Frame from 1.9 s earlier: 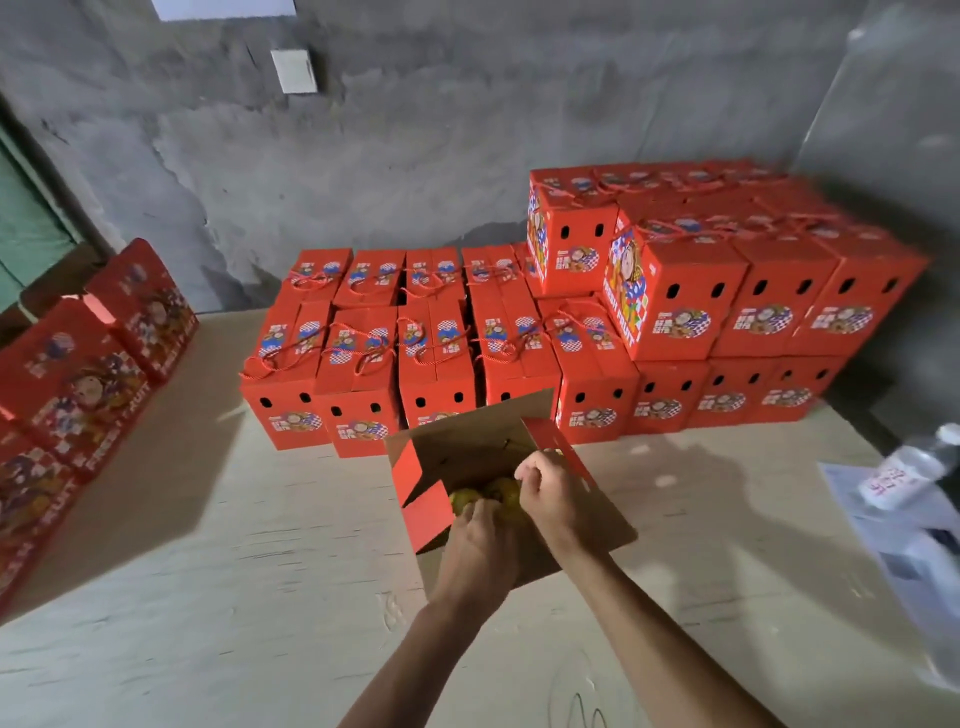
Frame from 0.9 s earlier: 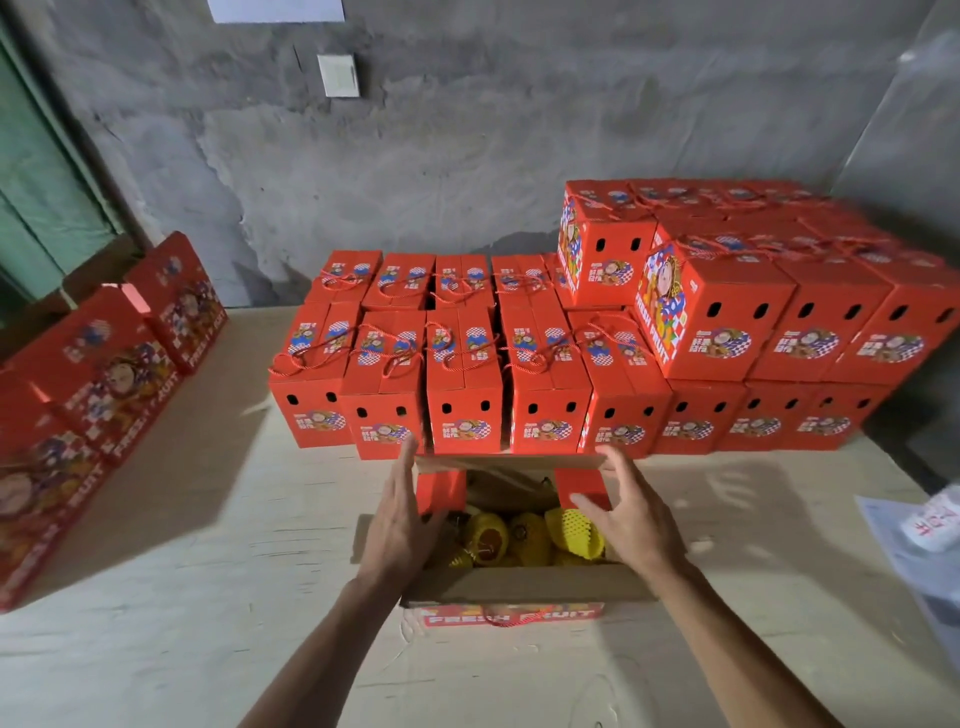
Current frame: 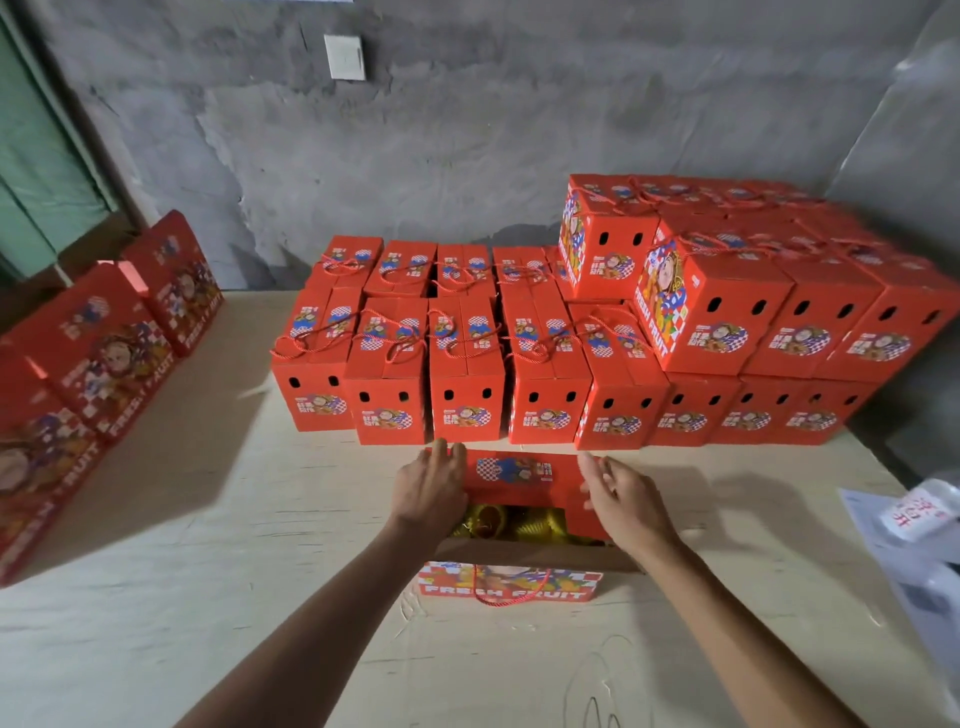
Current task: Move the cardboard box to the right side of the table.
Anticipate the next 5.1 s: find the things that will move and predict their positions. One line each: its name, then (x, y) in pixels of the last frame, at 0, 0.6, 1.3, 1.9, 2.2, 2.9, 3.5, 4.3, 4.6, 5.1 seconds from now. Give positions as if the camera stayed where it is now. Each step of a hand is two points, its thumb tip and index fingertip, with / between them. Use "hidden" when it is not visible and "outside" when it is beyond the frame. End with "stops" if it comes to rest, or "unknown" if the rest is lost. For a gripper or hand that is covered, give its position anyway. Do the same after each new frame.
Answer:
left hand: (474, 481)/(457, 440) (456, 537)/(456, 482) (493, 481)/(482, 490) (514, 468)/(493, 439) (510, 470)/(502, 454) (480, 458)/(467, 472) (429, 474)/(440, 477) (439, 466)/(437, 481) (462, 479)/(450, 492) (447, 473)/(419, 484)
right hand: (580, 459)/(590, 494) (585, 535)/(590, 513) (555, 475)/(563, 493) (545, 464)/(552, 450) (548, 469)/(553, 453) (553, 461)/(558, 490) (444, 469)/(457, 485) (561, 468)/(581, 498) (572, 464)/(577, 494) (523, 489)/(550, 500)

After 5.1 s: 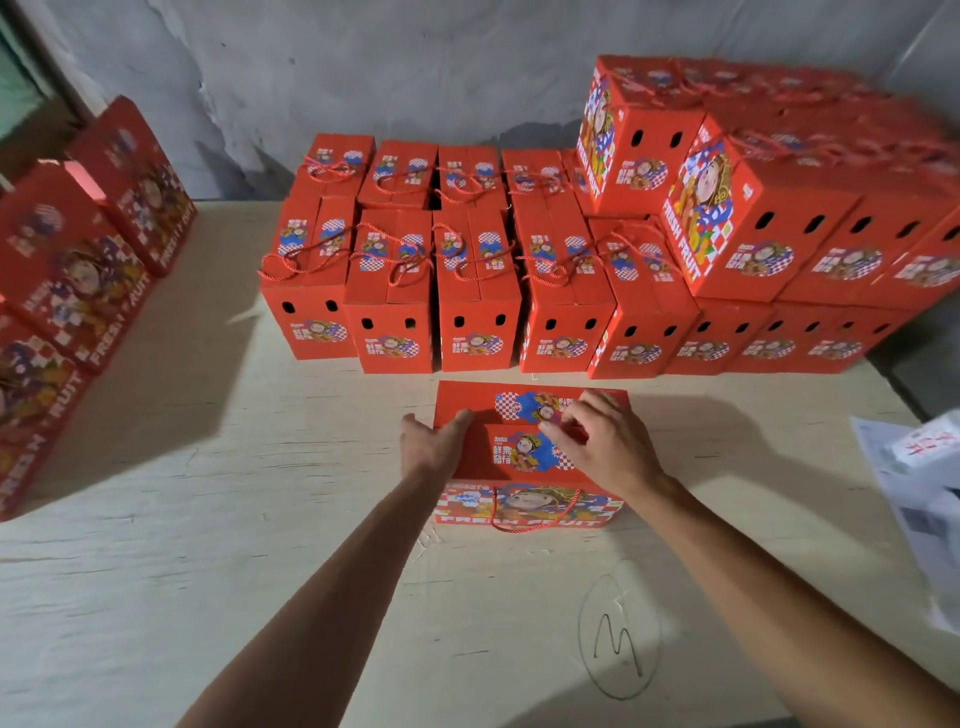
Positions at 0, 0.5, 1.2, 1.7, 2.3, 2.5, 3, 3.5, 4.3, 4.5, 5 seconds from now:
left hand: (466, 407)/(433, 416) (484, 398)/(468, 420) (529, 413)/(527, 385) (541, 443)/(592, 392) (557, 416)/(596, 388) (557, 427)/(595, 392) (548, 428)/(583, 391) (545, 417)/(574, 398) (451, 432)/(452, 423) (454, 406)/(454, 401) (462, 401)/(432, 402)
right hand: (548, 423)/(575, 434) (565, 412)/(577, 434) (543, 429)/(556, 429) (557, 437)/(567, 451) (551, 417)/(559, 424) (559, 419)/(577, 427) (569, 422)/(588, 426) (572, 419)/(596, 423) (562, 420)/(602, 397) (569, 414)/(635, 388) (605, 435)/(623, 430)

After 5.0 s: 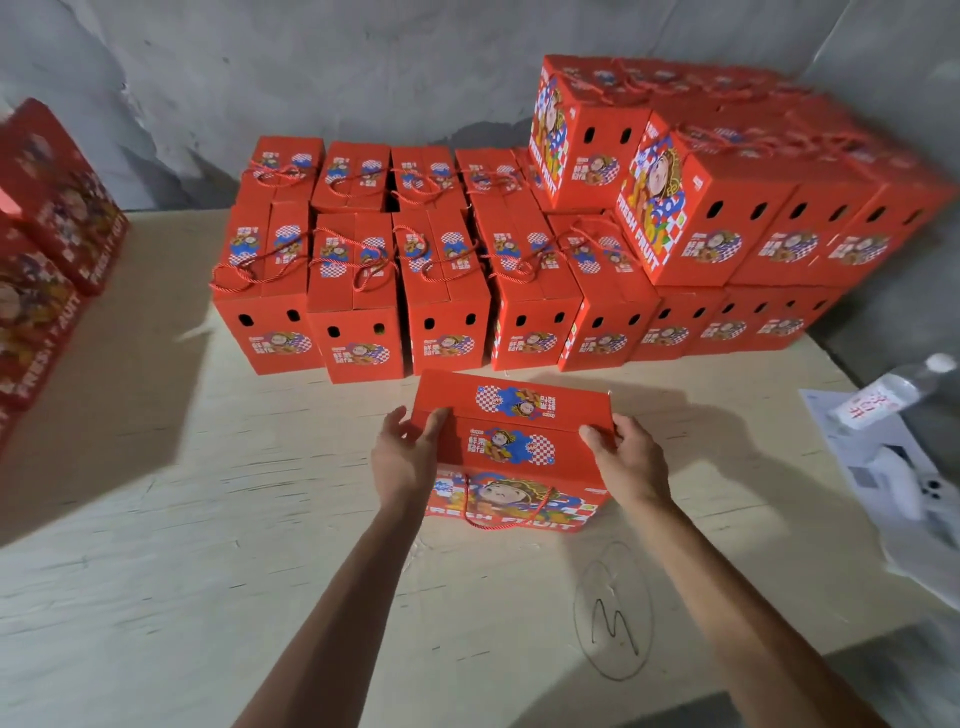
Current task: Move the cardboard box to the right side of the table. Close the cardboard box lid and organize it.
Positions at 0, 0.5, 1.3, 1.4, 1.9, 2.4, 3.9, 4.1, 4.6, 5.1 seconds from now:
red cardboard fruit box: (510, 447) (499, 498) (498, 483) (496, 454) (557, 207) (609, 215) hidden hidden (621, 204) (621, 204)
red cardboard fruit box: outside outside outside outside outside hidden outside outside (231, 449) (502, 442)
left hand: (442, 404)/(409, 409) (474, 444)/(449, 471) (419, 290)/(433, 294) (424, 276)/(426, 275) (563, 140)/(557, 131) (623, 162)/(607, 162) outside outside (127, 484)/(143, 469) (637, 527)/(633, 526)
right hand: (584, 426)/(600, 420) (547, 450)/(580, 513) (476, 347)/(483, 371) (483, 290)/(488, 304) outside (633, 144)/(640, 139) outside outside (227, 363)/(223, 361) (563, 357)/(538, 341)

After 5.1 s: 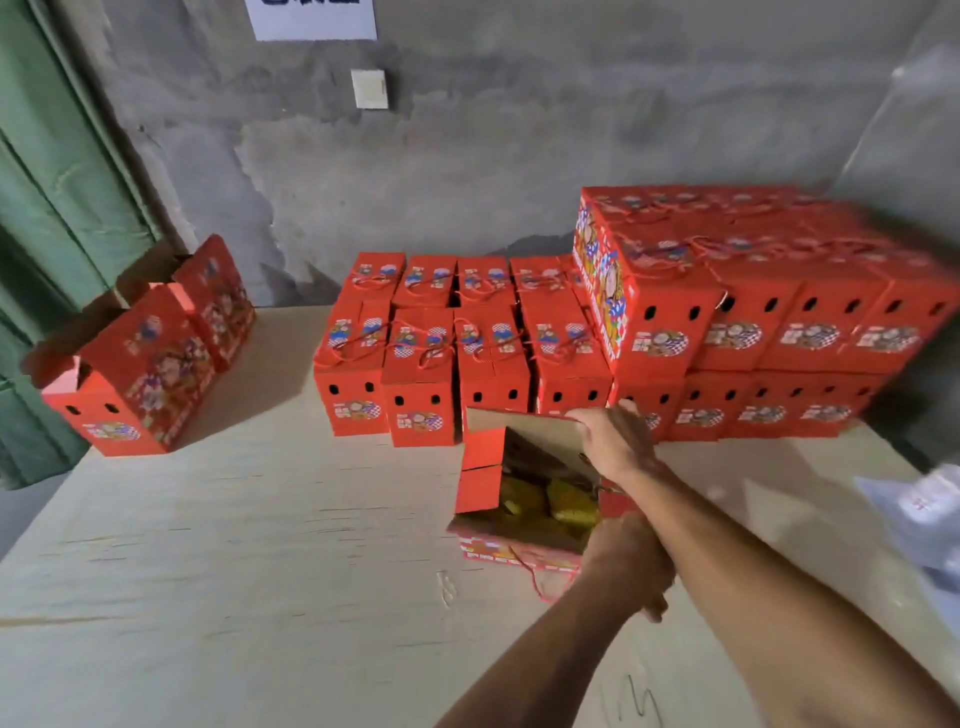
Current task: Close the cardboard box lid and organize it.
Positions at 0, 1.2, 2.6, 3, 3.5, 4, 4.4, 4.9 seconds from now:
red cardboard fruit box: (537, 503) (551, 473) (568, 481) (562, 475) (567, 477) (562, 469) (555, 468) (560, 487)
left hand: (645, 574)/(642, 574) (470, 459)/(487, 445) (527, 461)/(512, 435) (445, 506)/(487, 476) (522, 460)/(512, 458) (521, 444)/(513, 459) (524, 437)/(495, 429) (534, 430)/(509, 416)
right hand: (585, 423)/(565, 410) (614, 454)/(614, 443) (590, 450)/(594, 455) (659, 521)/(625, 492) (589, 470)/(604, 455) (578, 433)/(591, 454) (562, 436)/(572, 430) (561, 441)/(590, 474)

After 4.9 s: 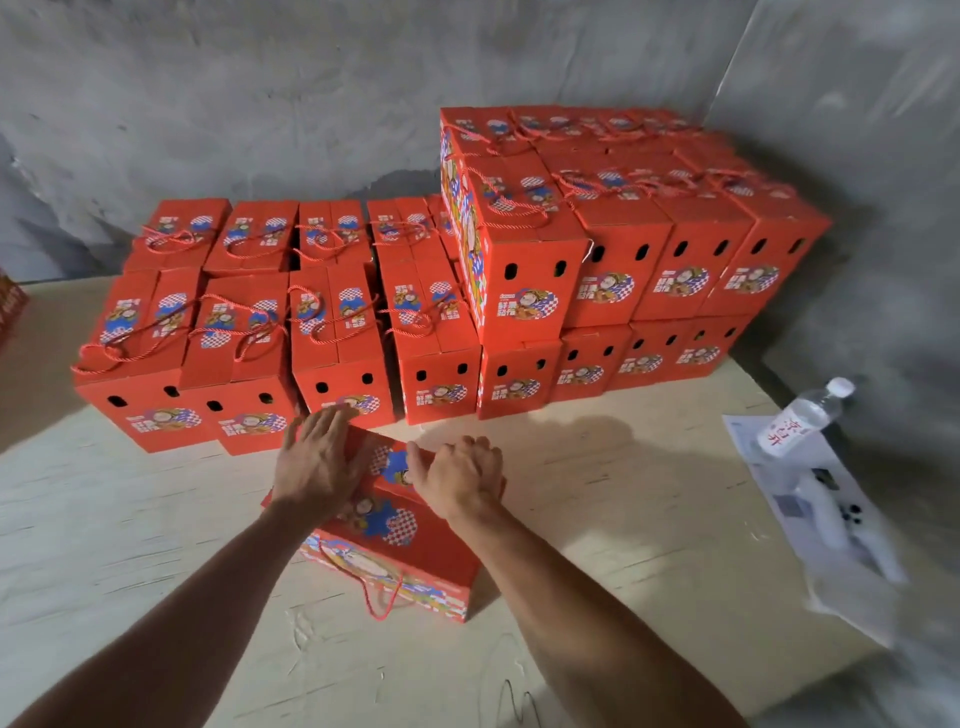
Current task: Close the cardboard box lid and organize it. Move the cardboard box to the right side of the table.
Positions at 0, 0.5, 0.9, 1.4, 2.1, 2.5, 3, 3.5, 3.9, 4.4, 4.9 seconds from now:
red cardboard fruit box: (393, 522) (388, 546) (397, 578) (373, 452) (445, 277) (437, 257) (424, 190) (417, 172) (424, 182) stops
left hand: (376, 435)/(352, 415) (339, 496)/(320, 527) (314, 456)/(319, 511) (272, 237)/(296, 247) (410, 286)/(407, 246) (394, 239)/(403, 233) (389, 164)/(395, 167) (386, 171)/(400, 161) (263, 331)/(274, 312) outside outside
right hand: (412, 442)/(456, 471) (413, 470)/(420, 507) (308, 447)/(311, 513) (313, 204)/(315, 250) (414, 187)/(416, 189) (412, 227)/(416, 226) (403, 160)/(408, 157) (397, 172)/(401, 141) (268, 307)/(272, 279) outside outside

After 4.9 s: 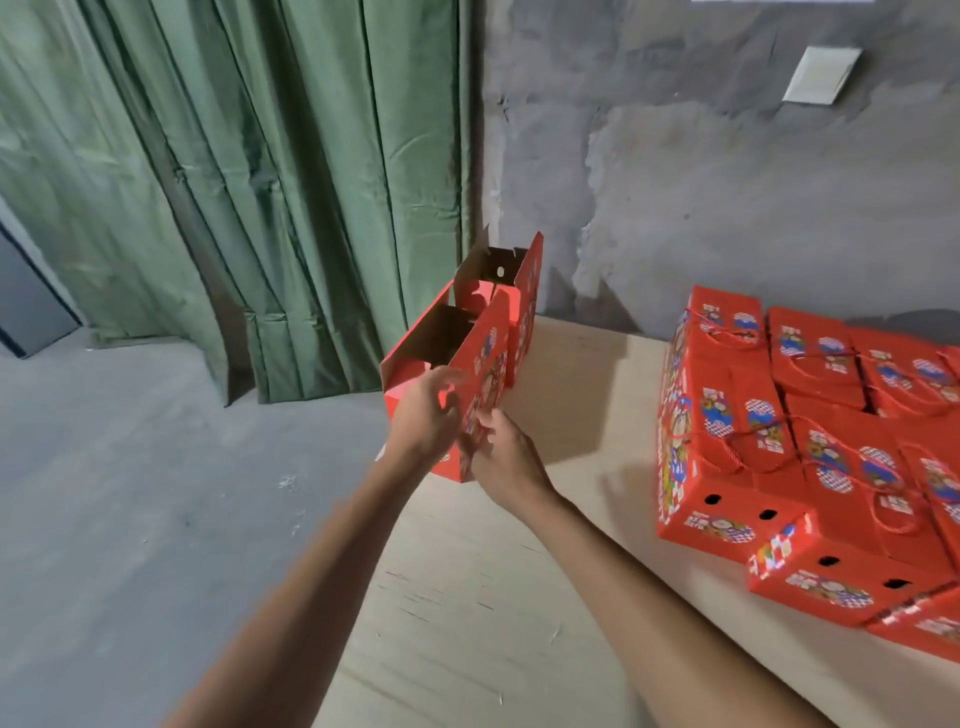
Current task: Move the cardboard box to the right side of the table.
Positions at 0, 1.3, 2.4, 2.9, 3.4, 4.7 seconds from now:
red cardboard fruit box: (447, 383) (568, 538) outside outside outside outside
left hand: (448, 396)/(465, 378) (568, 446)/(563, 436) outside outside outside outside
right hand: (457, 434)/(473, 411) (677, 560)/(672, 546) outside outside outside outside

